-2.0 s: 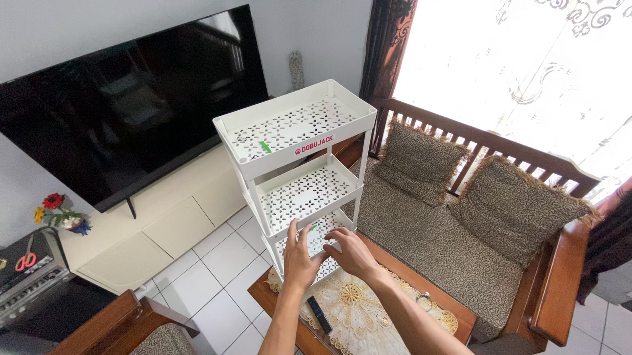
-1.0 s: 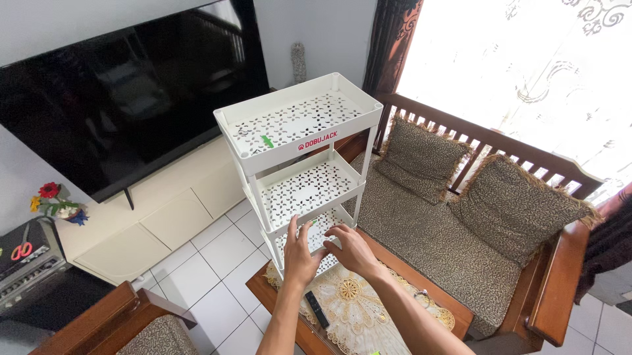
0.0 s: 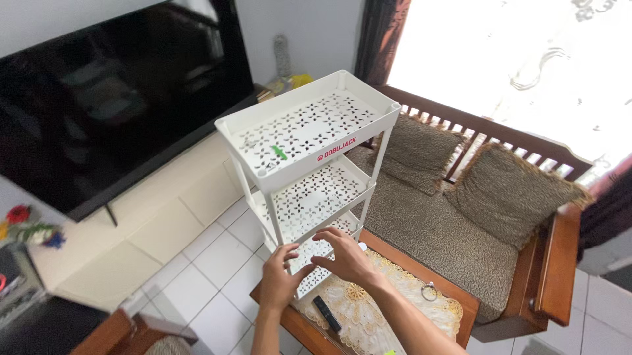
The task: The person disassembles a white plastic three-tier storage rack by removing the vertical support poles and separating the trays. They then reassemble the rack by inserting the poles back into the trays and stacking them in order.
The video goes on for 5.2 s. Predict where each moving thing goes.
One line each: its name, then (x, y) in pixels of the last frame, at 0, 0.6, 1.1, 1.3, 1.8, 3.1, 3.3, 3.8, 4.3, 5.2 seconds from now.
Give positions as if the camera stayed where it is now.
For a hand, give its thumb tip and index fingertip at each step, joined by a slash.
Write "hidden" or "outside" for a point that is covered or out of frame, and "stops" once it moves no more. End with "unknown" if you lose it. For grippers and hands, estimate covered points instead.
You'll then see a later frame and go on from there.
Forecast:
white plastic tiered rack: (314, 205) (314, 205) (301, 238) (308, 239) (316, 238) (314, 240) (321, 238) (328, 239) (328, 246) (338, 241)
white perforated tray with red logo: (309, 131) (309, 131) (323, 136) (332, 134) (343, 130) (344, 127) (352, 122) (354, 118) (365, 122) (368, 114)
white plastic support pole: hidden hidden hidden hidden hidden hidden hidden hidden (290, 119) (278, 127)
left hand: (317, 266)/(301, 246) (225, 180)/(225, 167) (260, 167)/(267, 172) (275, 171)/(273, 165) (282, 172)/(264, 136) (284, 154)/(264, 122) (287, 159)/(292, 170) (294, 159)/(300, 175) (300, 182)/(300, 165) (359, 142)/(359, 133)
right hand: (312, 262)/(315, 238) (255, 228)/(260, 216) (318, 200)/(315, 204) (326, 194)/(332, 195) (336, 182)/(348, 183) (356, 176)/(354, 199) (377, 178)/(362, 198) (369, 166)/(383, 175) (307, 162)/(314, 171) (351, 150)/(359, 159)

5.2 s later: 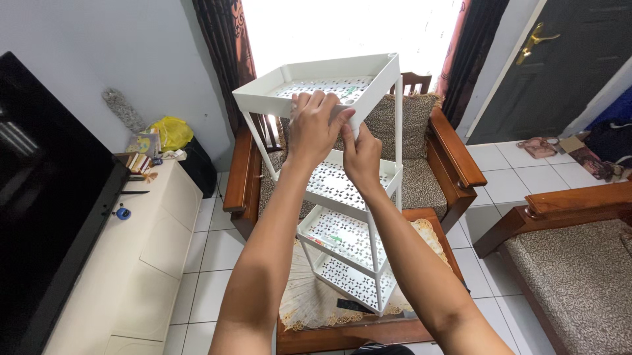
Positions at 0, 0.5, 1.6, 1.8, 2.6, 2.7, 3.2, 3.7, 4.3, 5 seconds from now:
white plastic tiered rack: (344, 217) (339, 217) (333, 221) (333, 222) (336, 221) (336, 221) (348, 220) (370, 222) (366, 219) (357, 220)
white perforated tray with red logo: (324, 91) (322, 91) (309, 93) (306, 93) (306, 97) (306, 99) (310, 105) (329, 107) (321, 118) (328, 126)
white plastic support pole: (259, 144) (256, 142) (247, 137) (247, 139) (248, 139) (247, 141) hidden hidden hidden hidden
left hand: (354, 110)/(338, 107) (344, 110)/(328, 110) (323, 111)/(304, 128) (318, 109)/(301, 126) (317, 116)/(300, 129) (319, 119)/(300, 132) (327, 145)/(281, 125) (312, 142)/(314, 151) (321, 160)/(317, 156) (251, 169)/(251, 158)
right hand: (344, 124)/(346, 130) (359, 121)/(344, 146) (338, 126)/(326, 159) (335, 126)/(325, 160) (352, 124)/(341, 140) (388, 105)/(380, 121) (392, 75)/(373, 117) (401, 96)/(383, 132) (373, 79)/(344, 94) (397, 74)/(365, 91)

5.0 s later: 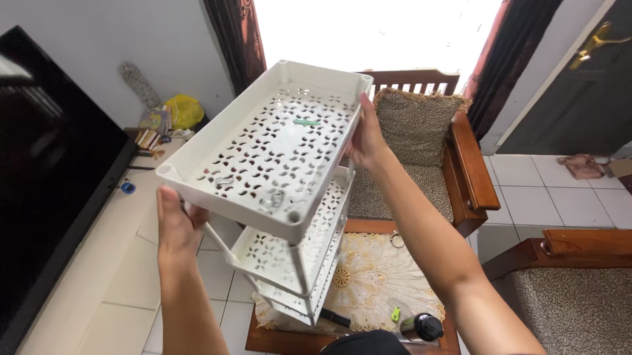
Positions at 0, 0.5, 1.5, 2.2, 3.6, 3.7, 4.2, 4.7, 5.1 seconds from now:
white plastic tiered rack: (296, 256) (307, 217) (314, 227) (328, 230) (320, 236) (319, 237) (323, 237) (314, 238) (313, 234)
white perforated tray with red logo: (276, 148) (294, 129) (299, 133) (322, 126) (299, 114) (298, 114) (300, 115) (302, 116) (292, 123)
white plastic support pole: hidden (357, 76) hidden (381, 208) (361, 180) (361, 180) (362, 180) (356, 187) (352, 197)
white plastic support pole: hidden (386, 173) (369, 212) (298, 229) (270, 198) (269, 199) (270, 198) (262, 203) (263, 210)
left hand: (166, 196)/(186, 177) (163, 134)/(184, 130) (277, 157)/(270, 149) (267, 118)/(282, 119) (277, 181)/(276, 185) (277, 180)/(276, 189) (276, 179)/(276, 195) (266, 179)/(273, 188) (268, 191)/(271, 194)
right hand: (362, 94)/(334, 106) (350, 136)/(342, 137) (336, 261)/(337, 255) (392, 127)/(366, 134) (255, 185)/(284, 178) (254, 185)/(282, 177) (257, 186)/(283, 177) (253, 179)/(277, 174) (305, 177)/(319, 157)

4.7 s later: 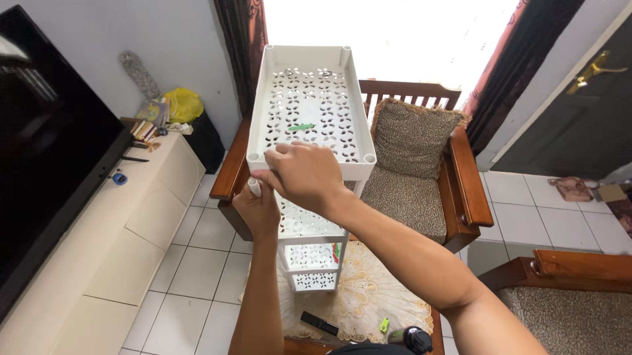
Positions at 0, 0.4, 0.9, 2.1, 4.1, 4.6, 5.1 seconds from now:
white plastic tiered rack: (311, 239) (310, 234) (309, 233) (320, 225) hidden hidden (335, 181)
white perforated tray with red logo: (309, 112) (303, 119) (304, 118) (313, 97) (277, 236) (286, 243) (283, 247)
white plastic support pole: (357, 189) (353, 200) (347, 213) (357, 199) hidden hidden (406, 229)
white plastic support pole: (260, 199) (260, 206) (258, 206) (271, 188) hidden hidden (329, 191)
left hand: (266, 175)/(272, 185) (268, 187)/(269, 191) (266, 184)/(238, 175) (336, 156)/(329, 137) (265, 262)/(266, 263) (272, 269)/(275, 270) (296, 256)/(294, 245)
right hand: (254, 173)/(279, 170) (309, 175)/(325, 155) (349, 181)/(343, 187) (372, 155)/(360, 175) unknown

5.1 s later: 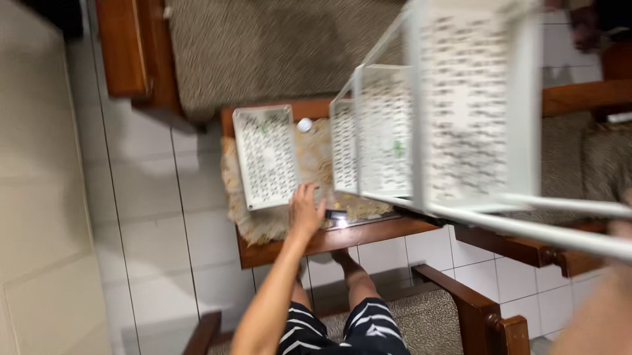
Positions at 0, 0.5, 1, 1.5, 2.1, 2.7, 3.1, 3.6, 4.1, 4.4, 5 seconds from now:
white plastic tiered rack: (430, 128) (504, 161) (449, 132) (431, 129) stops
white plastic support pole: (568, 205) outside outside outside outside outside (559, 276) (365, 280) (304, 244) (291, 237) (260, 186)
white plastic support pole: (533, 233) outside (496, 243) (500, 240) stops
left hand: (324, 201)/(315, 186) (435, 247)/(405, 238) (557, 246)/(556, 216) (542, 221)/(536, 174) (534, 226)/(556, 173) outside outside/(548, 343) (377, 296)/(376, 291) (316, 278)/(315, 272) (281, 261)/(278, 258) (274, 232)/(273, 231)
right hand: (630, 203)/(627, 231) outside outside outside unknown

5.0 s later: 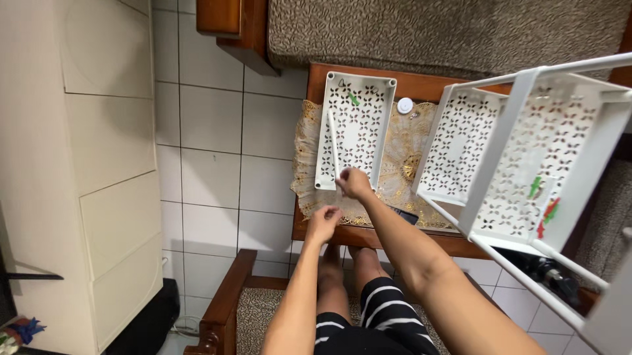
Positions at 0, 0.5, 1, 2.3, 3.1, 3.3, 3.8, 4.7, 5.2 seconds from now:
white plastic support pole: (335, 150) (336, 118) hidden hidden hidden hidden hidden hidden hidden
white plastic support pole: outside outside outside outside outside outside hidden outside (543, 321)
left hand: (341, 209)/(337, 207) (337, 203)/(332, 200) (394, 238)/(388, 228) outside outside outside outside outside (568, 349)/(549, 303)
right hand: (335, 180)/(341, 179) (326, 155)/(328, 139) (392, 247)/(392, 239) outside outside outside unknown

